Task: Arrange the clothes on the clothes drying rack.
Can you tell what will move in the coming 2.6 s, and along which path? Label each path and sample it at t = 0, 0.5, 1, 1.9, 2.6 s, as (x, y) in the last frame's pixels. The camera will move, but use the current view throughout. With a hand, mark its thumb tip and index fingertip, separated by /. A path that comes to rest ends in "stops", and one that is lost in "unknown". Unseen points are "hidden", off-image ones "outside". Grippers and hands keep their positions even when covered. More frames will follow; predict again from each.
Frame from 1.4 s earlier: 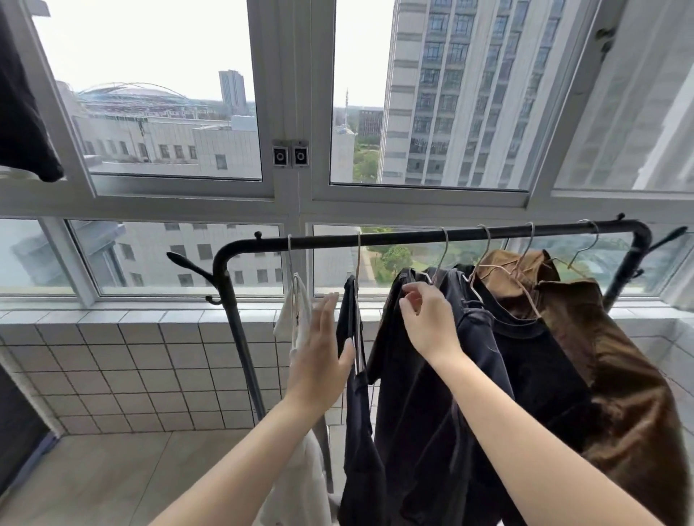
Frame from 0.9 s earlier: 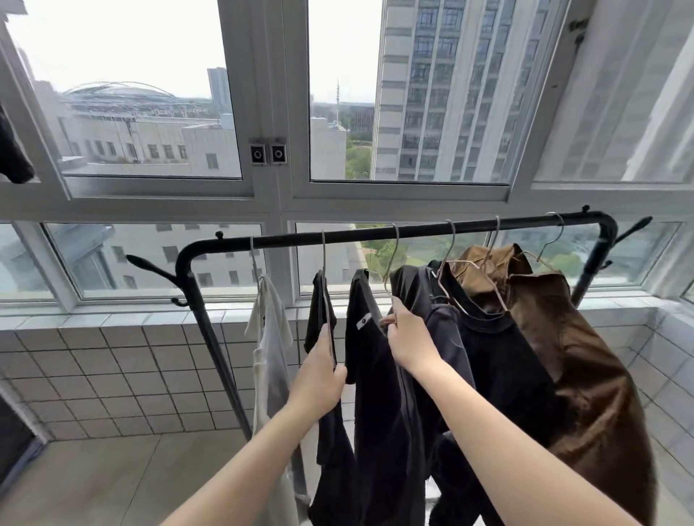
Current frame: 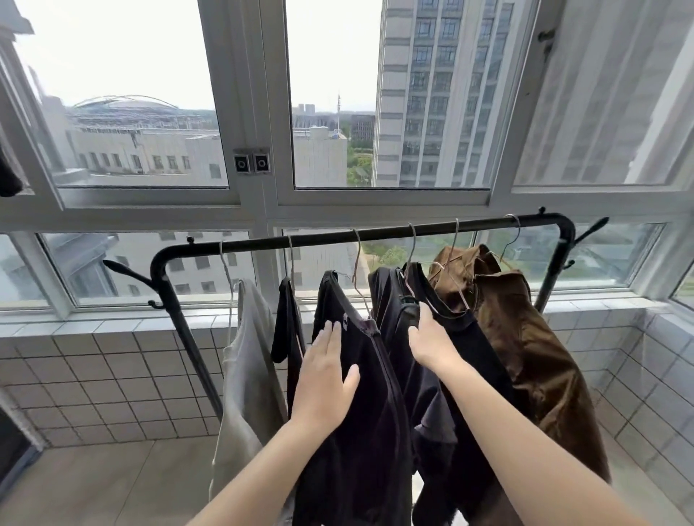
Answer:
black sleeveless top on hanger: (367, 412) (342, 367) (344, 370) (344, 370) (348, 399)
dark gray T-shirt on hanger: (421, 385) (412, 390) (402, 399) (420, 405) (414, 383)
black crew-neck shirt on hanger: (477, 363) (477, 363) (457, 398) (468, 389) (465, 398)
left hand: (357, 360)/(336, 316) (394, 368)/(381, 353) (408, 356)/(395, 312) (402, 370)/(383, 327) (360, 352)/(359, 308)
right hand: (417, 329)/(422, 300) (414, 324)/(423, 301) (462, 335)/(471, 307) (479, 326)/(471, 302) (407, 313)/(414, 288)

